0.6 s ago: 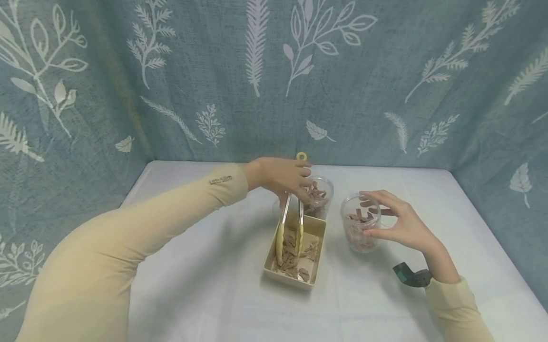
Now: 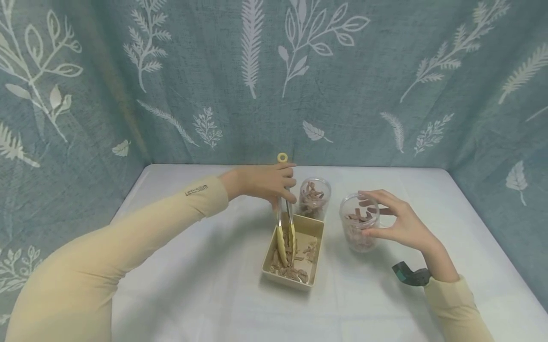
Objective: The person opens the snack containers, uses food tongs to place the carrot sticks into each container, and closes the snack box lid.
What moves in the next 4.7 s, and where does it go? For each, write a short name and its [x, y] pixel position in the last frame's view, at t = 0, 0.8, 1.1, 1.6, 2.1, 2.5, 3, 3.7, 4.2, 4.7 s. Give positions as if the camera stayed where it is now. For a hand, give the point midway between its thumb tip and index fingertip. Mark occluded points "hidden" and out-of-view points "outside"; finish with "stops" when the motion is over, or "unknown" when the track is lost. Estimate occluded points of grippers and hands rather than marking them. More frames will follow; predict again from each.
yellow-tipped metal tongs: [283, 213] [279, 211] [283, 207] [290, 204] [284, 206] [283, 206] [279, 209] [263, 206] [246, 202] [261, 199]
clear plastic snack jar: [360, 222] [360, 222] [358, 224] [358, 223] [356, 224] [356, 224] [358, 224] [353, 227] [345, 232] [339, 235]
bunch of brownish carrot sticks: [289, 251] [289, 247] [290, 248] [290, 248] [290, 248] [291, 245] [290, 246] [290, 241] [289, 235] [309, 224]
left hand: [272, 207] [267, 207] [270, 204] [277, 200] [270, 207] [269, 209] [264, 211] [250, 207] [236, 202] [248, 199]
right hand: [347, 212] [347, 212] [345, 213] [345, 213] [344, 214] [344, 214] [345, 213] [339, 218] [329, 227] [322, 231]

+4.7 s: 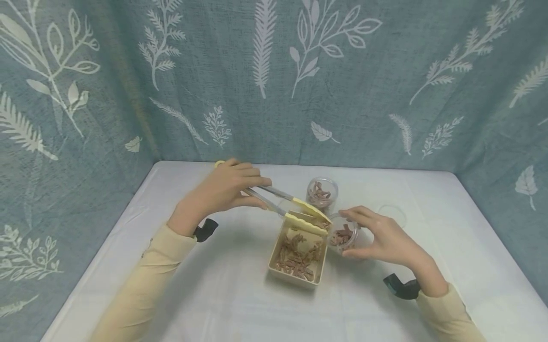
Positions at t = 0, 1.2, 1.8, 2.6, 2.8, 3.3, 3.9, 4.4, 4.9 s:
yellow-tipped metal tongs: [270, 197] [288, 198] [282, 206] [248, 204] [234, 200] [216, 201] [212, 202] [211, 206] [209, 209]
clear plastic snack jar: [347, 235] [351, 234] [353, 229] [357, 217] [360, 216] [363, 209] [368, 205] stops
bunch of brownish carrot sticks: [317, 223] [348, 227] [351, 225] hidden hidden hidden hidden hidden hidden
left hand: [257, 197] [275, 198] [264, 206] [235, 206] [223, 203] [203, 204] [200, 207] stops
right hand: [329, 230] [334, 226] [341, 220] [351, 200] [351, 200] [356, 197] [362, 192] stops

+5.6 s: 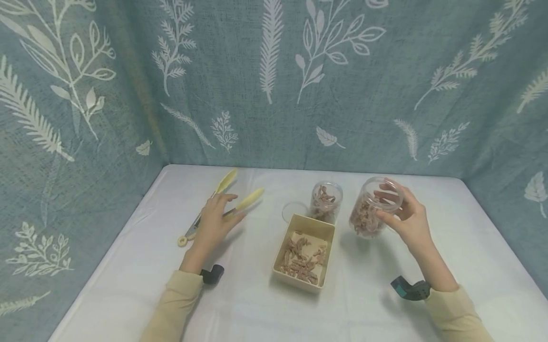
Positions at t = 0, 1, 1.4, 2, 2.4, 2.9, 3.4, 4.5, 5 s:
clear plastic snack jar: hidden [369, 212] [369, 212] [369, 214] [369, 214] [364, 217] [360, 221] [348, 237] [346, 242]
clear round plastic lid: [295, 212] [295, 212] [296, 212] [294, 210] [290, 203] [286, 192] [298, 195] [329, 215] [338, 224]
left hand: [232, 204] [276, 209] [283, 209] [281, 207] [278, 201] [275, 189] [286, 192] [316, 213] [323, 221]

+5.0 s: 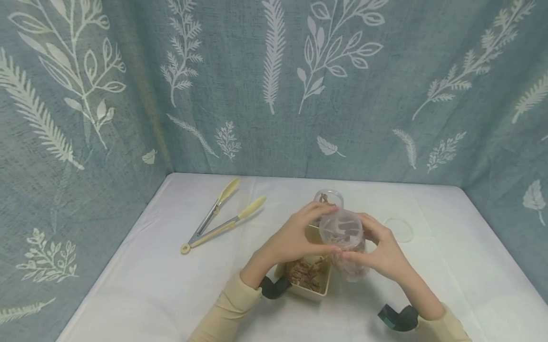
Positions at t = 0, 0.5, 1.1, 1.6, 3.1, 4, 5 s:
left hand: [326, 227] [324, 228] [324, 228] [324, 227] [321, 224] [335, 229] [330, 237]

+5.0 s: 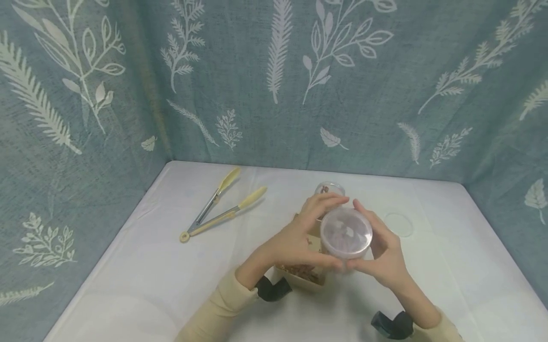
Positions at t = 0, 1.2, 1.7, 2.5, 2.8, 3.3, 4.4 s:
clear plastic snack jar: [345, 242] [340, 253] [334, 267] [343, 241] [349, 228] [367, 211] [367, 204]
clear round plastic lid: [346, 232] [341, 243] [337, 254] [343, 228] [350, 216] [372, 197] [371, 191]
left hand: [333, 231] [331, 239] [329, 253] [323, 222] [318, 211] [304, 198] [303, 195]
right hand: [338, 231] [330, 240] [327, 256] [332, 231] [340, 218] [358, 201] [358, 193]

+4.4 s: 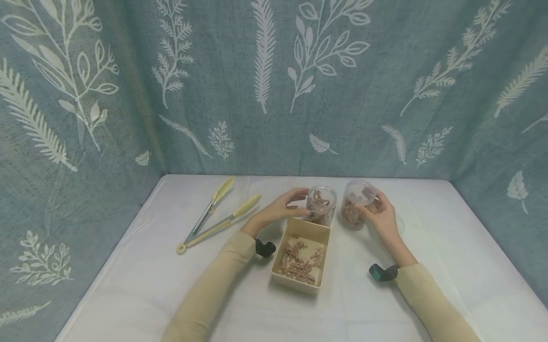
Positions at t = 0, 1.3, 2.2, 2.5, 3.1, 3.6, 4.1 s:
clear plastic snack jar: [320, 206] [320, 207] [309, 201] [301, 195] [291, 189] [288, 189] [285, 201]
clear round plastic lid: [392, 224] [392, 224] [388, 221] [393, 208] [378, 192] [345, 186] [327, 187]
left hand: [296, 199] [307, 200] [296, 194] [288, 186] [278, 182] [277, 180] [274, 194]
right hand: [348, 195] [372, 211] [373, 212] [378, 200] [361, 189] [331, 185] [312, 188]

